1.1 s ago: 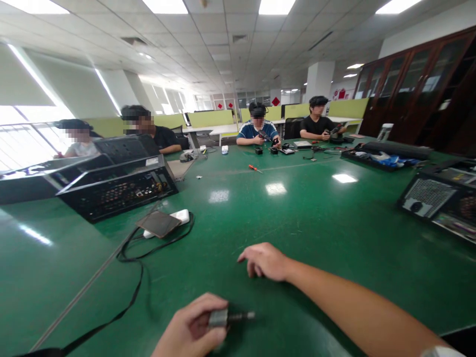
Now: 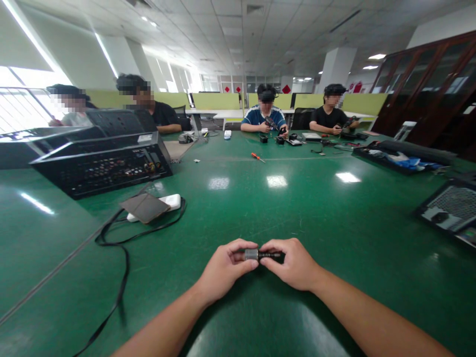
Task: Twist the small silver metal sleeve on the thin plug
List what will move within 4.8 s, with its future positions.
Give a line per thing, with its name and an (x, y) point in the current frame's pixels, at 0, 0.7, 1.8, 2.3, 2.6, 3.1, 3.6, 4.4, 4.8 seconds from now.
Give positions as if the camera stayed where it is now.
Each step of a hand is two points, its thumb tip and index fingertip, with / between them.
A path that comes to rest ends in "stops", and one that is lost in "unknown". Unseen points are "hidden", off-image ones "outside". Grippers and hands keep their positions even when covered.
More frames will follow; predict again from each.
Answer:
right hand: (263, 262)/(257, 256) (265, 263)/(260, 258) (267, 260)/(262, 257) (268, 260)/(264, 255) (269, 258)/(264, 254) (271, 258)/(267, 254) (272, 258)/(267, 253) (274, 255)/(269, 251) (275, 254)/(270, 250)

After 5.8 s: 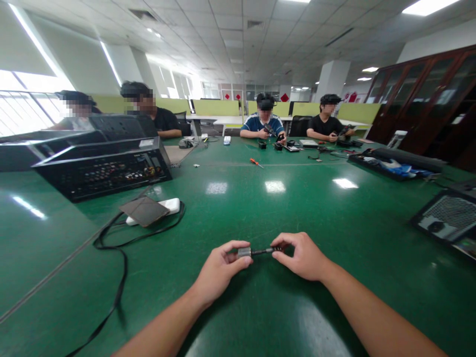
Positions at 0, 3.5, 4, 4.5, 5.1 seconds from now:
thin plug adapter with silver metal sleeve: (254, 252) (51, 325) (28, 344) (164, 292) (263, 254)
right hand: (275, 254)/(270, 250) (52, 342)/(77, 300) (58, 333)/(82, 304) (261, 254)/(250, 252) (268, 268)/(262, 247)

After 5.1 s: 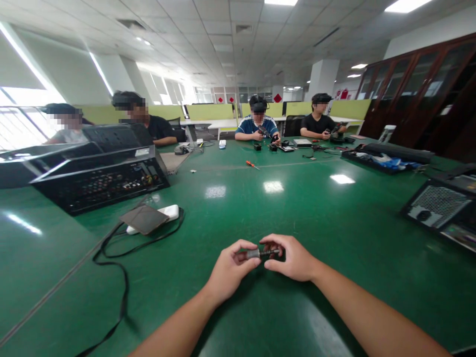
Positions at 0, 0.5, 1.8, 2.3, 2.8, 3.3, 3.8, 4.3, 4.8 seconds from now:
right hand: (267, 267)/(260, 246) (265, 260)/(261, 257) (268, 258)/(264, 256) (269, 257)/(265, 255) (271, 256)/(266, 253) (271, 255)/(266, 252) (272, 254)/(267, 251) (275, 251)/(271, 248) (275, 250)/(271, 247)

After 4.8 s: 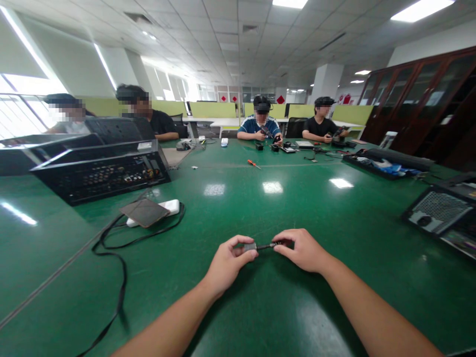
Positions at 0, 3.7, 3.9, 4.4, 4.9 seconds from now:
thin plug adapter with silver metal sleeve: (259, 248) (222, 315) (263, 253) (261, 247) (261, 248)
left hand: (259, 253)/(254, 243) (213, 329)/(219, 305) (263, 264)/(264, 251) (259, 254)/(260, 244) (259, 255)/(260, 245)
right hand: (275, 248)/(272, 245) (249, 246)/(239, 258) (285, 223)/(271, 230) (267, 258)/(261, 247) (263, 254)/(259, 251)

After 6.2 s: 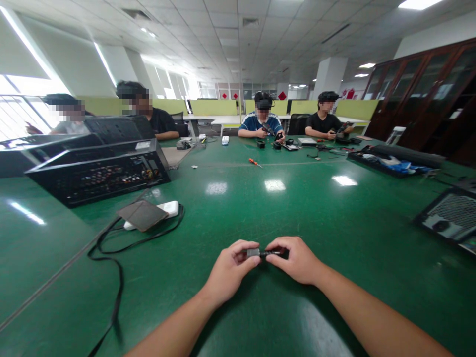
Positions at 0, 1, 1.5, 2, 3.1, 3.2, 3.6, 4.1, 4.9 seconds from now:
right hand: (268, 259)/(264, 255) (271, 257)/(267, 254) (273, 256)/(269, 253) (273, 256)/(269, 252) (274, 253)/(271, 251) (275, 253)/(271, 250) (275, 253)/(272, 250) (276, 253)/(273, 250) (281, 251)/(277, 249)

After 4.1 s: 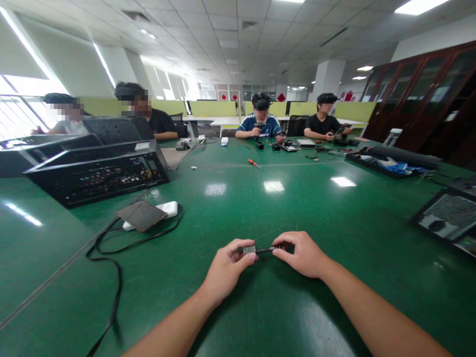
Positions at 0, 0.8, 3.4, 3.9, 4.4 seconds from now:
right hand: (275, 252)/(272, 250) (279, 251)/(276, 249) (162, 303)/(164, 298) (275, 254)/(271, 233) (268, 268)/(262, 254)

